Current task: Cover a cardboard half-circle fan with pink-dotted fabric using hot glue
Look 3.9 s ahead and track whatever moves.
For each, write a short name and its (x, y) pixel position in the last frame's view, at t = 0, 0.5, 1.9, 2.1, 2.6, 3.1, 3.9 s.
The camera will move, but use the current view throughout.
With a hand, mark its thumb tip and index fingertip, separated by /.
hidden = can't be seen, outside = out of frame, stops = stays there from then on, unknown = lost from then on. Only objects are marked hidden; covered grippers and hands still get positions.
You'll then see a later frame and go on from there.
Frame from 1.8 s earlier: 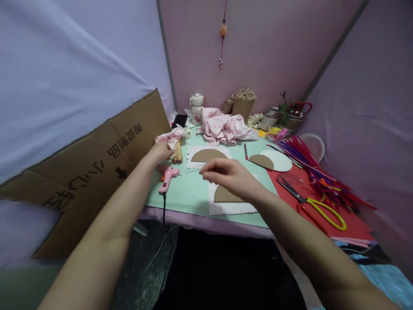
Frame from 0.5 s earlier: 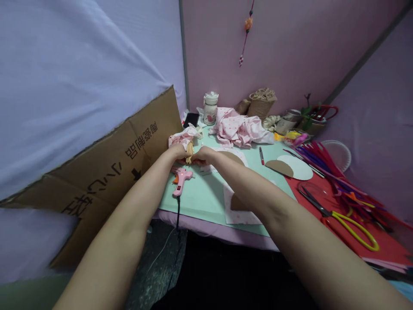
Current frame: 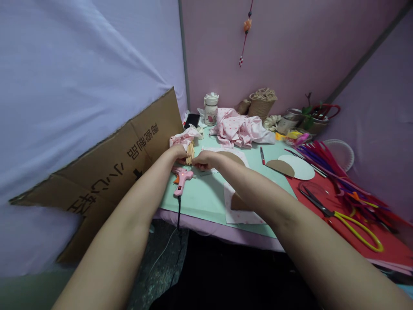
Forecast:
small cardboard half-circle: (279, 167) (279, 167) (279, 167) (279, 167) (279, 167) (282, 164) (253, 194)
thin wooden skewer: hidden (192, 179) (274, 180) (244, 189) (219, 201) (212, 175) (222, 174)
thin wooden skewer: hidden (195, 180) (363, 203) (333, 199) (328, 201) (328, 178) (333, 190)
right hand: (198, 166)/(198, 162) (197, 206)/(200, 206) (300, 208)/(296, 213) (321, 203)/(308, 200) (322, 200)/(315, 200) (305, 176)/(305, 171) (264, 205)/(258, 186)

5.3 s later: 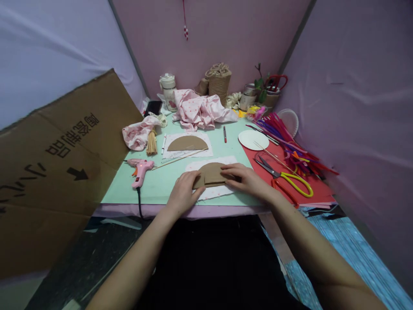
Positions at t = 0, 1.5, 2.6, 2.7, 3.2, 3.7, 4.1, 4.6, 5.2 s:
small cardboard half-circle: (213, 174) (241, 156) stops
left hand: (202, 187)/(203, 174) (197, 185)/(196, 189) (190, 180)/(191, 176) (190, 180)/(193, 171) (232, 207)/(229, 188) (231, 206)/(229, 187) (233, 205)/(231, 185) (233, 205)/(231, 186) (231, 204)/(228, 183)
right hand: (227, 179)/(219, 173) (236, 178)/(237, 182) (235, 176)/(238, 178) (235, 175)/(238, 177) (234, 175)/(238, 177) (235, 175)/(238, 176) (235, 174)/(238, 176) (242, 178)/(235, 176) (238, 186)/(227, 182)

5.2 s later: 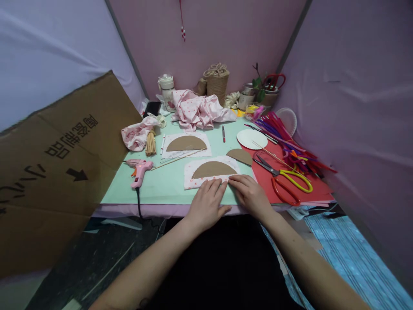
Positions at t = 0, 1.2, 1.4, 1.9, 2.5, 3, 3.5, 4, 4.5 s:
small cardboard half-circle: (239, 156) (239, 156) (239, 156) (238, 155) (240, 153) (213, 171) stops
left hand: (229, 203)/(227, 182) (212, 179)/(210, 180) (211, 178)/(209, 181) (212, 179)/(210, 182) (212, 189)/(213, 191) (212, 189)/(212, 192) (212, 189)/(213, 192) (212, 189)/(214, 192) (211, 184)/(212, 186)
right hand: (236, 185)/(226, 181) (228, 177)/(228, 178) (228, 176)/(228, 178) (241, 156)/(244, 154) (241, 159)/(244, 151) (222, 181)/(215, 169) (224, 183)/(215, 170) (223, 183)/(214, 173) (224, 188)/(221, 181)

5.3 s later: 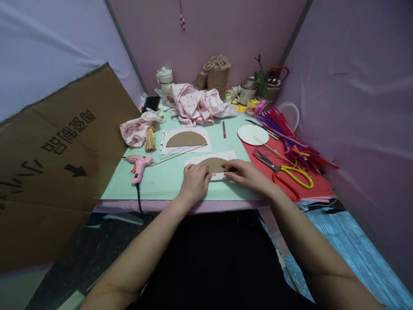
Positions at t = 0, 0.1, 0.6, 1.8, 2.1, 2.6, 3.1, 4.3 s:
left hand: (209, 174)/(209, 177) (209, 174)/(209, 177) (208, 173)/(208, 176) (208, 172)/(214, 167) (209, 173)/(219, 172) (211, 173)/(218, 173) (209, 173)/(215, 174) (216, 184)/(220, 174)
right hand: (226, 173)/(224, 173) (226, 175)/(225, 174) (227, 173)/(229, 173) (227, 170)/(228, 171) (227, 171)/(228, 171) (234, 160)/(230, 162) (225, 183)/(215, 177) (225, 179)/(218, 178)

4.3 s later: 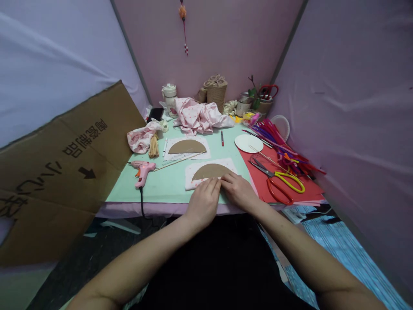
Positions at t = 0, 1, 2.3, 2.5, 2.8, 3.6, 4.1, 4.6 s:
left hand: (215, 189)/(219, 179) (225, 198)/(217, 181) stops
right hand: (223, 184)/(217, 183) (199, 147)/(203, 138) (233, 175)/(237, 179) (233, 173)/(236, 175) (238, 180)/(234, 178) (236, 190)/(229, 181) stops

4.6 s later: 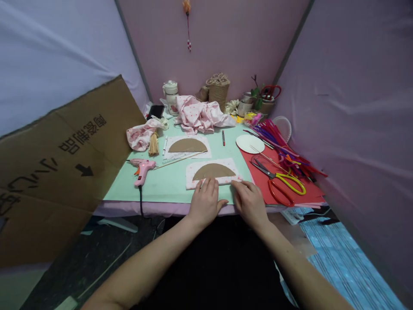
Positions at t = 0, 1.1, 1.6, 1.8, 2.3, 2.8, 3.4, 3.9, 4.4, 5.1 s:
right hand: (238, 192)/(231, 181) (236, 191)/(230, 182) (236, 190)/(230, 182) (237, 191)/(230, 182) (236, 191)/(230, 182) (236, 191)/(230, 182) (236, 192)/(230, 182) (236, 192)/(230, 182) (229, 189)/(221, 180) (225, 187)/(217, 180)

